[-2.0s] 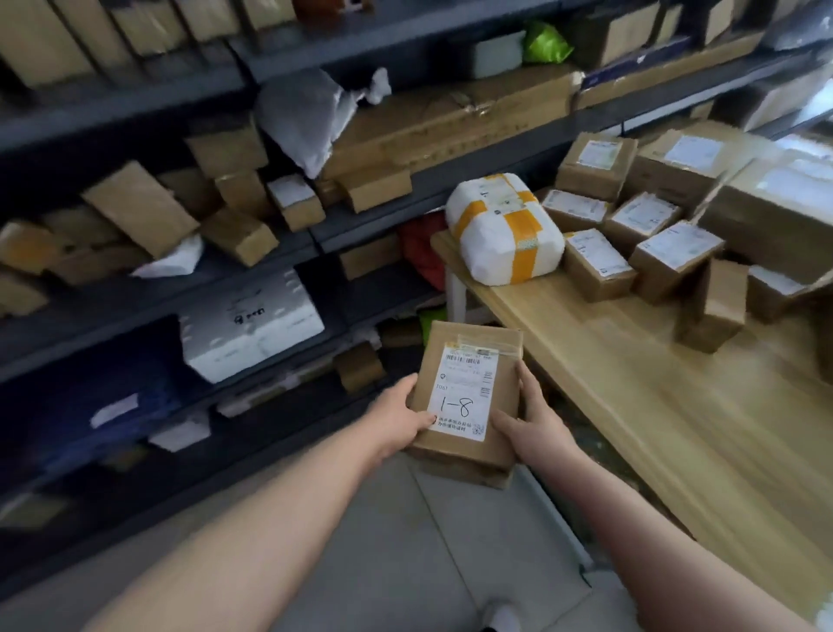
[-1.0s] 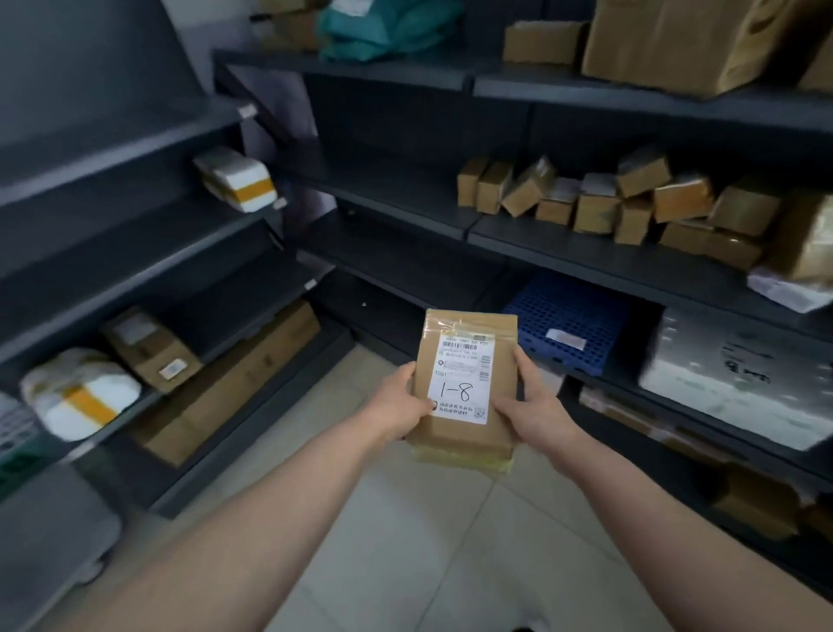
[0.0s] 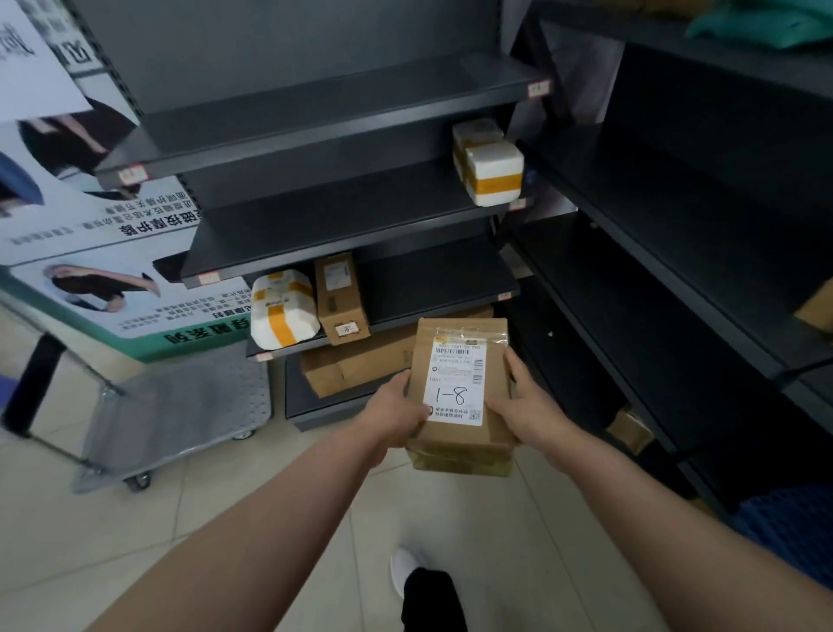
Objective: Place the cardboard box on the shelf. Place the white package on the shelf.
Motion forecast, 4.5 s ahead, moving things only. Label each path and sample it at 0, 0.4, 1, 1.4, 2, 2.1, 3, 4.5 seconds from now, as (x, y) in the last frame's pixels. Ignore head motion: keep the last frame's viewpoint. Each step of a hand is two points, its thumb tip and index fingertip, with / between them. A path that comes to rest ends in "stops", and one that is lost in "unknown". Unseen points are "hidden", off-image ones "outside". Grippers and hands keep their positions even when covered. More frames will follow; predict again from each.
cardboard box marked 1-8: (461, 394) (422, 341) (405, 314) (389, 285) (389, 282) (387, 283) (387, 283) hidden
left hand: (430, 408)/(415, 369) (397, 349)/(392, 330) (388, 319)/(384, 309) (386, 310)/(384, 286) (378, 301)/(377, 273) (379, 301)/(380, 275) (432, 343)/(446, 345) unknown
right hand: (483, 387)/(504, 336) (434, 329)/(450, 297) (412, 309)/(425, 289) (402, 293)/(396, 282) (406, 288)/(401, 273) (415, 295)/(411, 279) (481, 362)/(490, 348) unknown

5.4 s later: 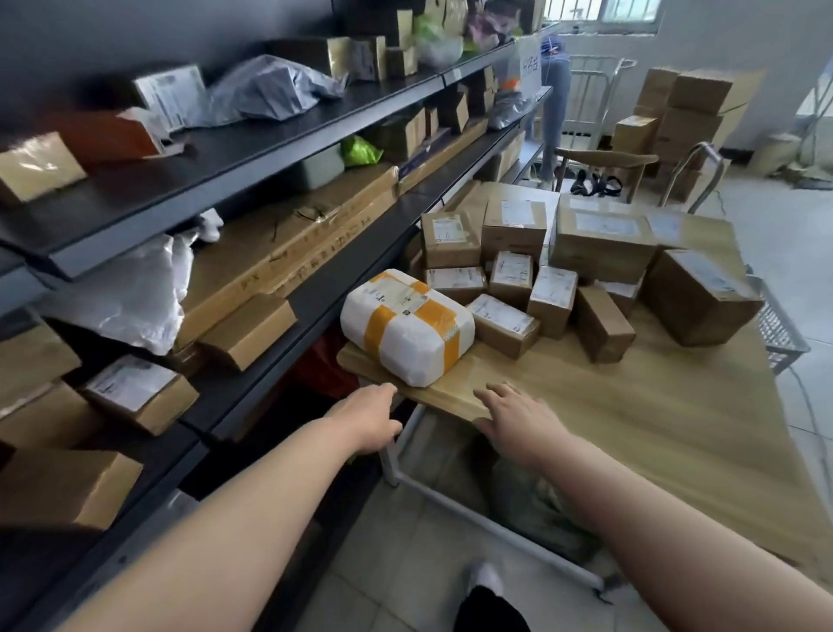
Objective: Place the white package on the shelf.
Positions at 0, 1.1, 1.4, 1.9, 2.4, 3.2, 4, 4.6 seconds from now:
white foam package with orange tape: (407, 326) (399, 332) (398, 332) (400, 339) (400, 416) outside hidden hidden
left hand: (402, 418)/(396, 384) (385, 331)/(352, 322) (386, 334)/(354, 320) (389, 338)/(355, 327) (387, 426)/(337, 431) unknown
right hand: (473, 413)/(472, 381) (416, 326)/(430, 302) (411, 333)/(428, 301) (414, 339)/(433, 307) (428, 417)/(417, 365) outside unknown

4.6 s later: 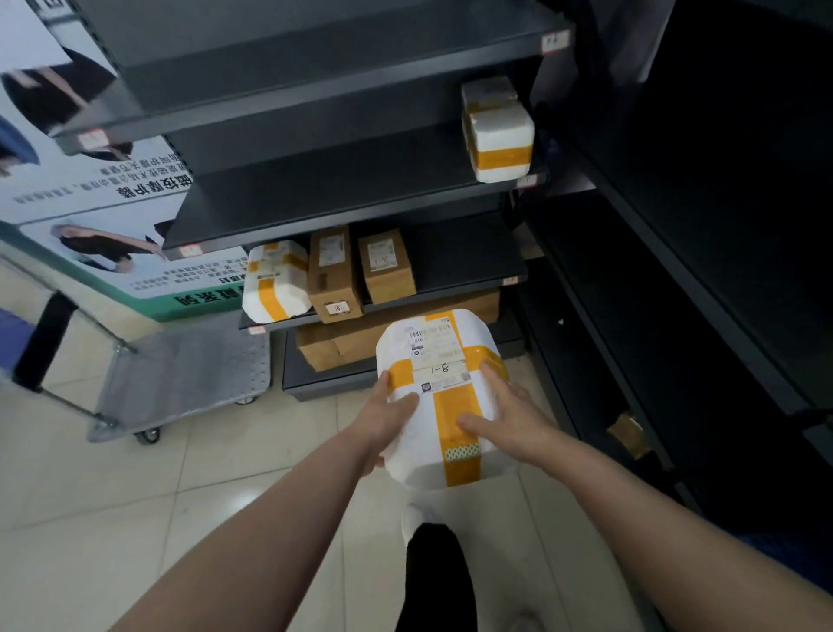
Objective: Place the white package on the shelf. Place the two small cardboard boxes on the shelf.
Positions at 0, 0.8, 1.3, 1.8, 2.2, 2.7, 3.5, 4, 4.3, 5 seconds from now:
white foam package with orange tape: (442, 395) (466, 277) (450, 250) (446, 249) (444, 249) (444, 249) hidden hidden hidden hidden
left hand: (415, 391)/(384, 371) (449, 270)/(430, 264) (438, 280)/(440, 250) (429, 272)/(436, 236) (436, 274)/(447, 255) (469, 294)/(479, 291) outside unknown
right hand: (457, 414)/(487, 358) (475, 284)/(489, 262) (469, 272)/(464, 247) (466, 252)/(457, 231) (485, 277)/(481, 258) (516, 315)/(525, 303) outside unknown

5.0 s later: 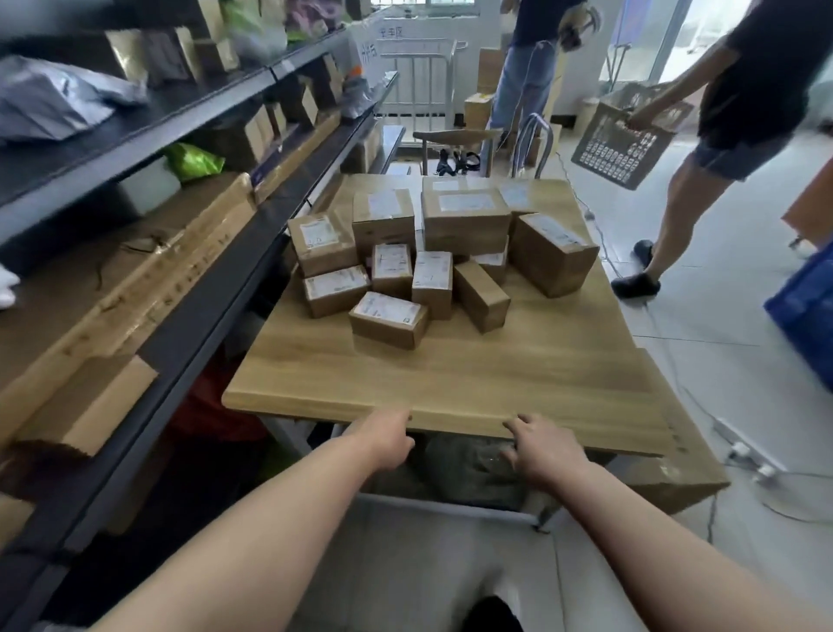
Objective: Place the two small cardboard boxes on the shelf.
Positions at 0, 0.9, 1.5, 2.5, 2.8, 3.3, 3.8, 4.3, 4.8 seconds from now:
small labeled cardboard box: (432, 281) (432, 281) (432, 273) (440, 293) (453, 321) (453, 328) (461, 336) (361, 437) outside
small labeled cardboard box: (482, 295) (476, 284) (489, 310) (510, 315) (514, 330) (514, 333) (522, 340) (443, 389) outside
left hand: (412, 435)/(407, 418) (430, 307)/(420, 295) (447, 280)/(451, 270) (468, 306)/(460, 283) (479, 333)/(473, 309) (478, 342)/(440, 305) (480, 350)/(444, 313) (394, 477)/(332, 436) outside
right hand: (498, 444)/(504, 421) (477, 304)/(498, 272) (502, 316)/(504, 291) (500, 331)/(523, 299) (505, 347)/(523, 311) (511, 352)/(524, 318) (521, 362)/(534, 322) (459, 431)/(455, 364) outside

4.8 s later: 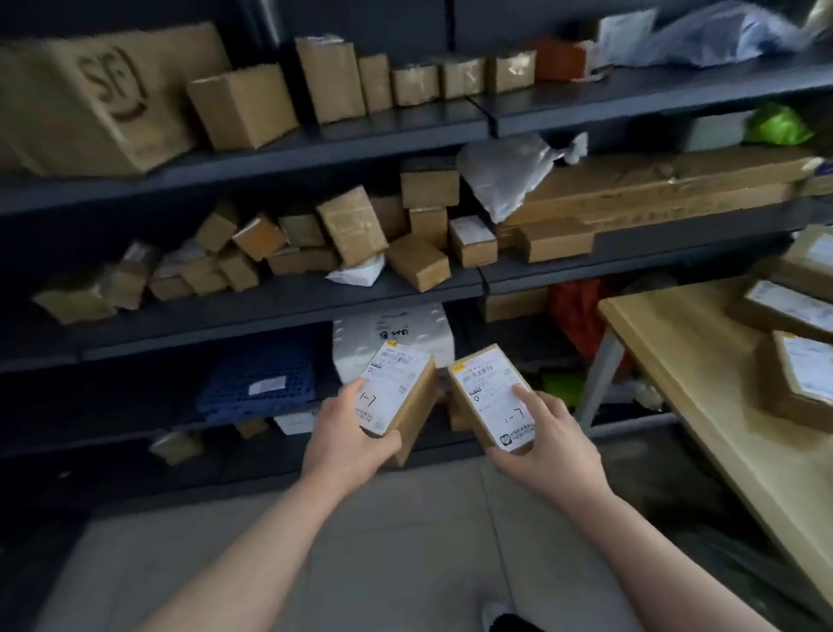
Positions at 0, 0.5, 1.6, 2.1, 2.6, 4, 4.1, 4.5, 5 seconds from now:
small labeled cardboard box: (397, 397) (203, 451) outside outside outside hidden hidden hidden hidden
small labeled cardboard box: (495, 400) (302, 395) outside outside outside outside stops
left hand: (394, 433)/(364, 375) (221, 479)/(134, 464) outside outside unknown
right hand: (490, 446)/(516, 381) (318, 432)/(313, 364) outside outside outside outside outside outside outside

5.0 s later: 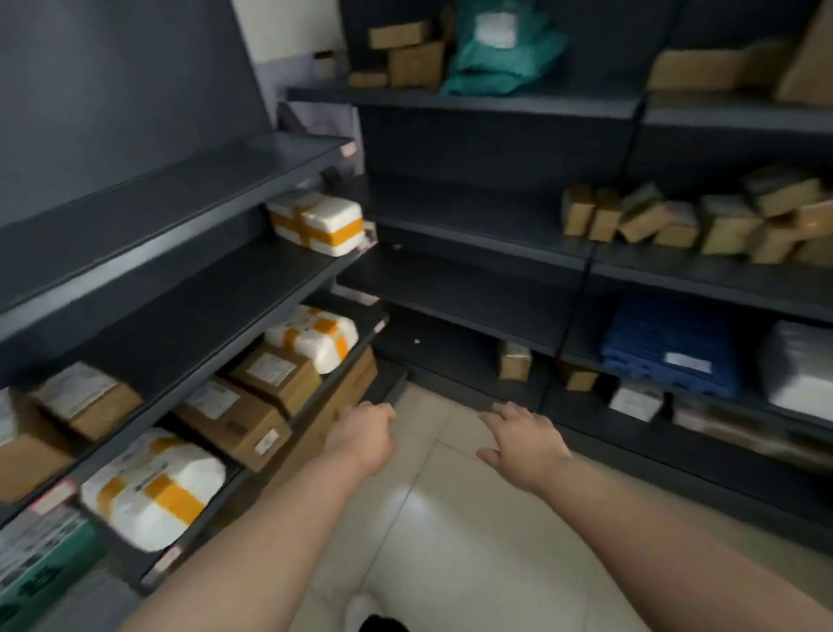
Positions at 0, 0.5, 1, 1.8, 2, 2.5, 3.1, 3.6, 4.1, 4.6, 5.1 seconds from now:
left hand: (396, 434)/(394, 415) (762, 443)/(768, 418) outside outside outside outside outside outside outside outside outside
right hand: (477, 443)/(481, 407) outside outside outside unknown

